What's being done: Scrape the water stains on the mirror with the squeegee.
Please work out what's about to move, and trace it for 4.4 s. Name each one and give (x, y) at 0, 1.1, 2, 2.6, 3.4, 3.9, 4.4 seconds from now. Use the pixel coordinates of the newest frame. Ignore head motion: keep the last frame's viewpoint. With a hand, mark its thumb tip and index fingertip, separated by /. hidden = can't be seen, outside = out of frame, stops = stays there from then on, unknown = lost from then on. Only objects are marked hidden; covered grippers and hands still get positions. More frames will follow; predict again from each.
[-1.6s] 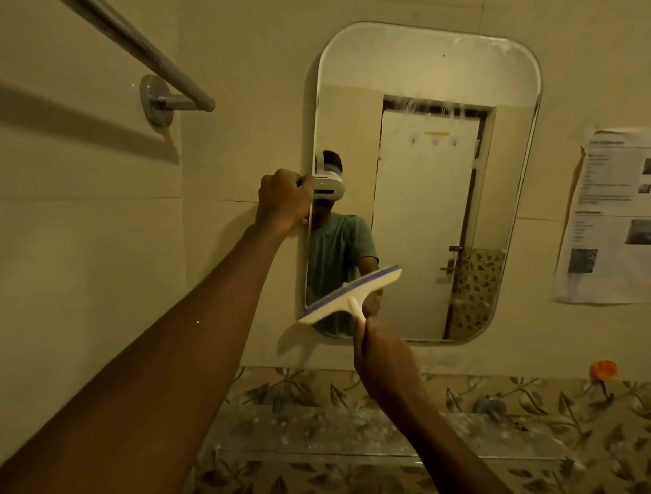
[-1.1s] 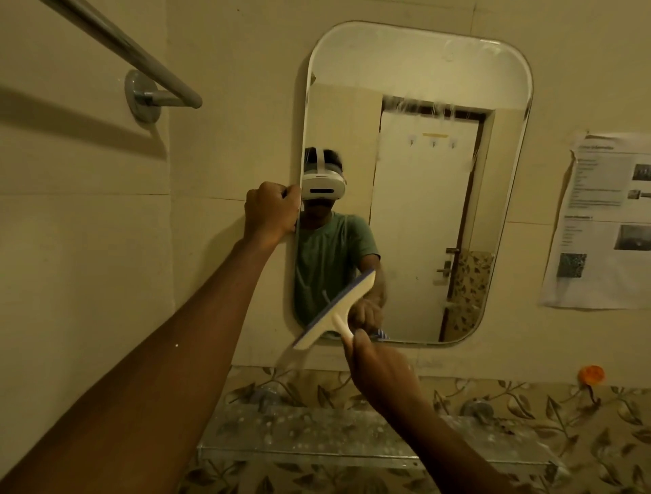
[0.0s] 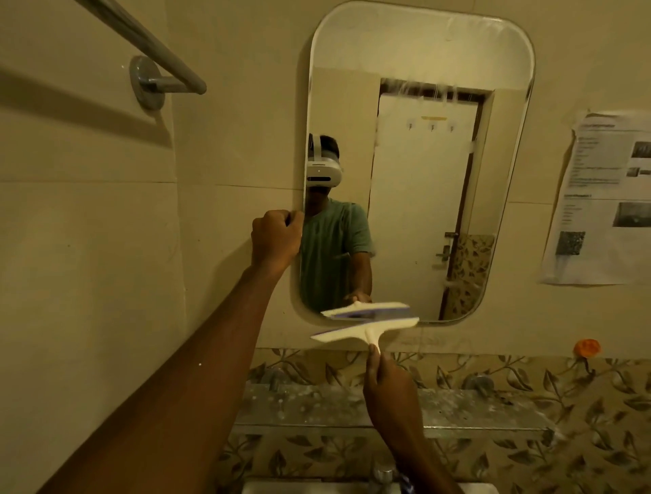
white squeegee with blue striped handle: (372, 339) (439, 314) (359, 265) (431, 247) (415, 194) (449, 174) (347, 111)
left hand: (298, 208)/(301, 233) (295, 220)/(303, 240) (291, 223)/(302, 240) (294, 207)/(302, 230) (295, 125)/(307, 155) (298, 99)/(311, 129) (299, 48)/(312, 91)
right hand: (371, 347)/(363, 366) (448, 321)/(454, 335) (371, 252)/(378, 264) (443, 232)/(449, 240) (425, 181)/(422, 180) (457, 169)/(456, 168) (356, 92)/(370, 117)

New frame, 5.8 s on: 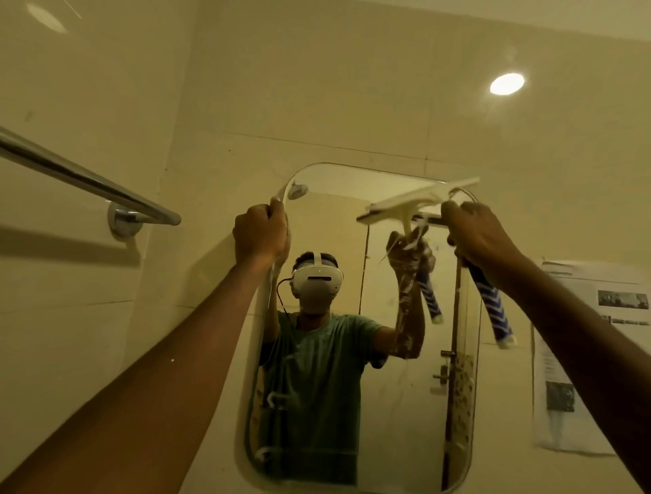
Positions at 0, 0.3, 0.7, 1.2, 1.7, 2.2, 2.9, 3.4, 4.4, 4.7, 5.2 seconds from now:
white squeegee with blue striped handle: (445, 201) (437, 186) (444, 267) (451, 210) (457, 233) (446, 336) (430, 382) (409, 445) (352, 286) (340, 411) (326, 393)
left hand: (272, 197)/(281, 225) (273, 196)/(282, 223) (274, 198)/(280, 225) (273, 203)/(278, 225) (273, 226)/(275, 253) (269, 237)/(273, 266) (264, 248)/(267, 271) (260, 253)/(263, 277) (252, 249)/(261, 276) stops
right hand: (446, 201)/(439, 224) (434, 182)/(434, 195) (433, 281)/(434, 290) (446, 203)/(441, 228) (458, 227)/(446, 256) (443, 336)/(434, 361) (428, 383)/(416, 406) (408, 447)/(396, 467) (341, 283)/(337, 298) (333, 415)/(322, 430) (309, 411)/(315, 408)

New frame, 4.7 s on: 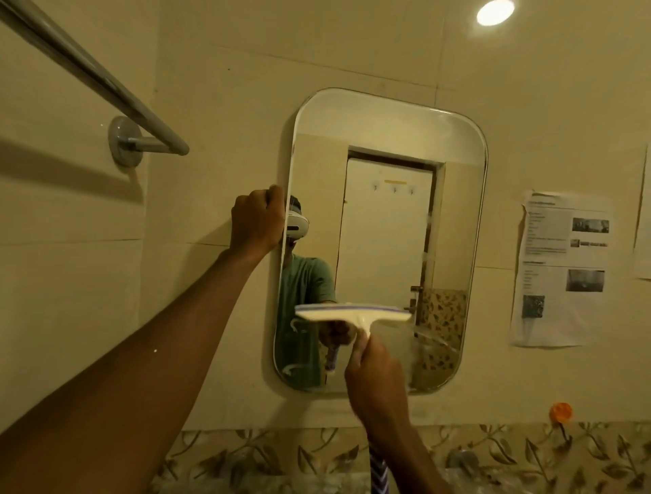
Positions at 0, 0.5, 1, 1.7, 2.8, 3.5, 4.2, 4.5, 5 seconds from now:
white squeegee with blue striped handle: (364, 327) (349, 314) (423, 262) (398, 362) (401, 395) (371, 322) (343, 378) (321, 388) (293, 402)
left hand: (272, 182)/(281, 214) (273, 183)/(281, 212) (278, 218)/(279, 245) (278, 233)/(279, 259) (276, 235)/(281, 260) (272, 236)/(278, 263) (272, 257)/(275, 288) (269, 293)/(273, 323) (263, 299)/(272, 325)
right hand: (359, 331)/(348, 344) (335, 329)/(339, 327) (423, 264)/(411, 282) (395, 365)/(384, 379) (403, 395)/(388, 417) (371, 327)/(359, 339) (337, 385)/(334, 394) (315, 401)/(315, 408) (289, 402)/(318, 430)

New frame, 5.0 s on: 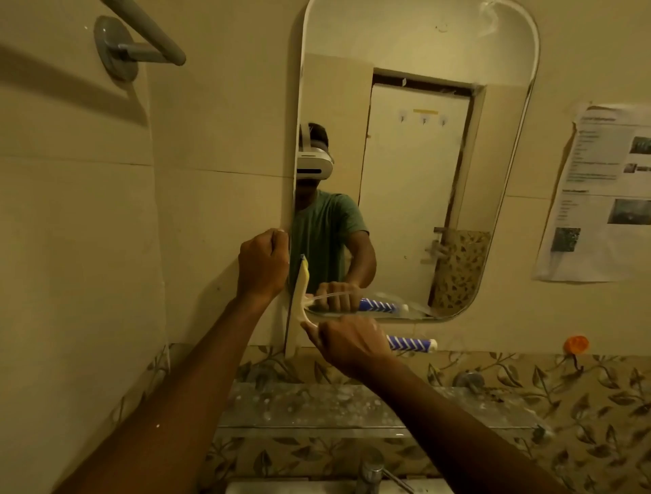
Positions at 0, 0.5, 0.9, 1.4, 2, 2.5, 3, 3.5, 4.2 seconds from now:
white squeegee with blue striped handle: (307, 323) (363, 326) (406, 328) (355, 322) (342, 320) (432, 326) (353, 315) (432, 330) (491, 358)
left hand: (276, 228)/(287, 253) (277, 231)/(288, 255) (274, 231)/(284, 254) (276, 232)/(289, 253) (279, 232)/(289, 249) (277, 233)/(286, 249) (278, 234)/(284, 248) (281, 236)/(285, 249) (347, 314)/(329, 301)
right hand: (304, 323)/(331, 348) (367, 327)/(383, 352) (412, 321)/(425, 345) (363, 308)/(376, 334) (353, 307)/(362, 330) (443, 319)/(452, 350) (356, 315)/(365, 318) (434, 334)/(442, 342) (494, 366)/(501, 383)

